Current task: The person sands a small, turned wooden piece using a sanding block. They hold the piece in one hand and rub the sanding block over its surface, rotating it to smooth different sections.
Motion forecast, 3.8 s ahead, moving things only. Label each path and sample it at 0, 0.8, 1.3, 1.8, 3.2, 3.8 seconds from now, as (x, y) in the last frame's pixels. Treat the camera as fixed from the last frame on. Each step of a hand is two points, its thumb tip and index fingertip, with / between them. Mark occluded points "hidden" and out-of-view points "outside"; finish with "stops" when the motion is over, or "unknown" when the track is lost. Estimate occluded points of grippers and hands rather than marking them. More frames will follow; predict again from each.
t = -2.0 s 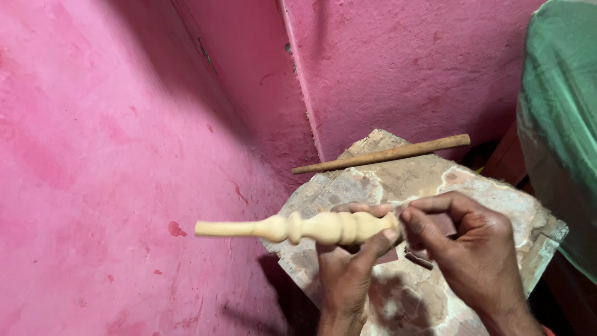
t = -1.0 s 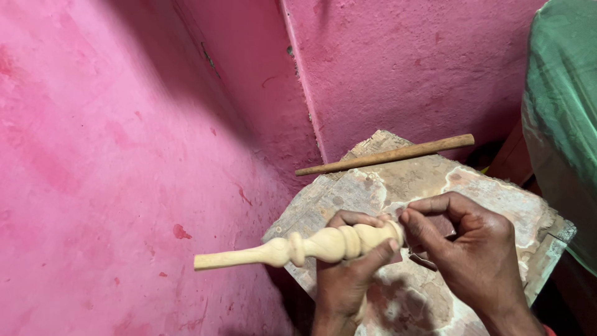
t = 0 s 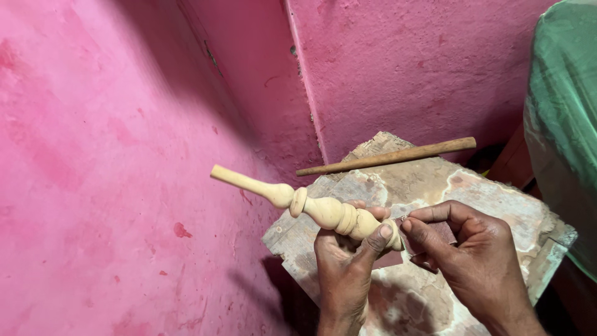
pale turned wooden spindle: (313, 207) (305, 229) (302, 222) (307, 216) (274, 244) (283, 242)
small reddish-brown sandpaper piece: (436, 234) (429, 239) (424, 235) (422, 236) (389, 254) (395, 249)
left hand: (388, 231)/(366, 208) (382, 244)/(364, 221) (377, 237)/(352, 212) (371, 236)/(353, 213) (315, 229)/(314, 238) (305, 226)/(320, 237)
right hand: (413, 222)/(409, 220) (404, 225)/(401, 224) (400, 226)/(398, 224) (398, 227)/(396, 223) (372, 246)/(369, 245) (373, 245)/(372, 242)

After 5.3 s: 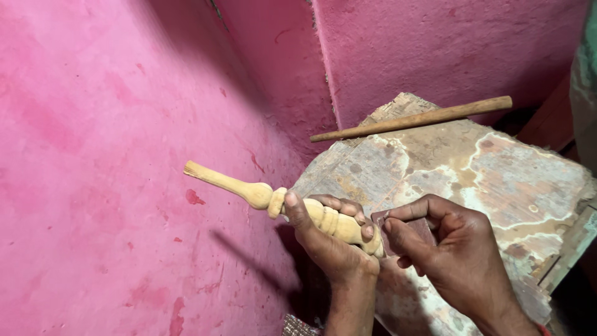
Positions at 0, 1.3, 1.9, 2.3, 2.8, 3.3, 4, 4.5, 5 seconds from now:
pale turned wooden spindle: (300, 210) (293, 201) (289, 195) (291, 200) (284, 219) (287, 196) (287, 205) (285, 210) (291, 210)
left hand: (286, 202)/(331, 209) (281, 205)/(315, 192) (303, 188)/(299, 183) (296, 193)/(300, 187) (303, 193)/(318, 205) (285, 198)/(321, 202) (264, 211)/(313, 199) (256, 221)/(316, 207) (269, 204)/(311, 202)

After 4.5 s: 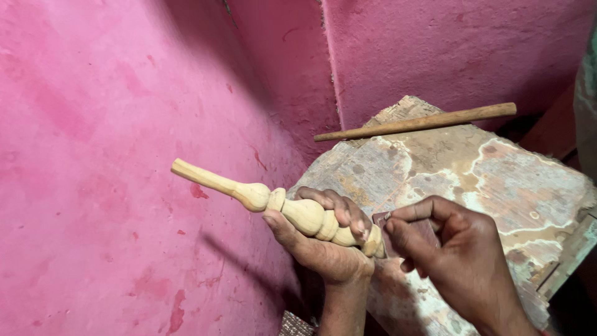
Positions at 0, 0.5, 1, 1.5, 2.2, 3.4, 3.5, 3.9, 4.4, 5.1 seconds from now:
pale turned wooden spindle: (291, 209) (296, 209) (296, 209) (292, 216) (293, 208) (285, 213) (283, 215) (305, 205) (287, 205) (285, 216)
left hand: (261, 220)/(321, 207) (275, 203)/(316, 202) (263, 216)/(319, 207) (263, 216)/(323, 212) (263, 218)/(312, 200) (246, 224)/(314, 213) (248, 223)/(312, 211) (281, 198)/(320, 201) (266, 207)/(307, 200) (252, 223)/(311, 205)

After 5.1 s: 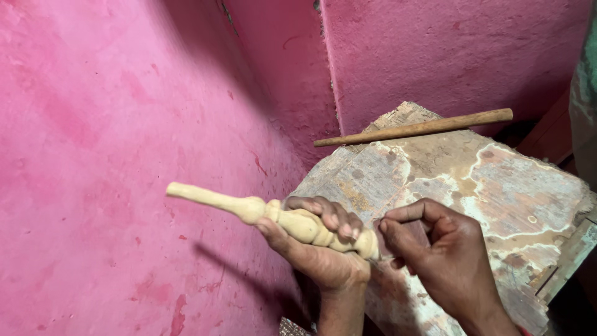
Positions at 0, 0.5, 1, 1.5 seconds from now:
pale turned wooden spindle: (285, 219) (297, 209) (282, 214) (282, 215)
left hand: (252, 226)/(310, 208) (268, 216)/(317, 205) (245, 223)/(303, 206) (246, 228)/(312, 210)

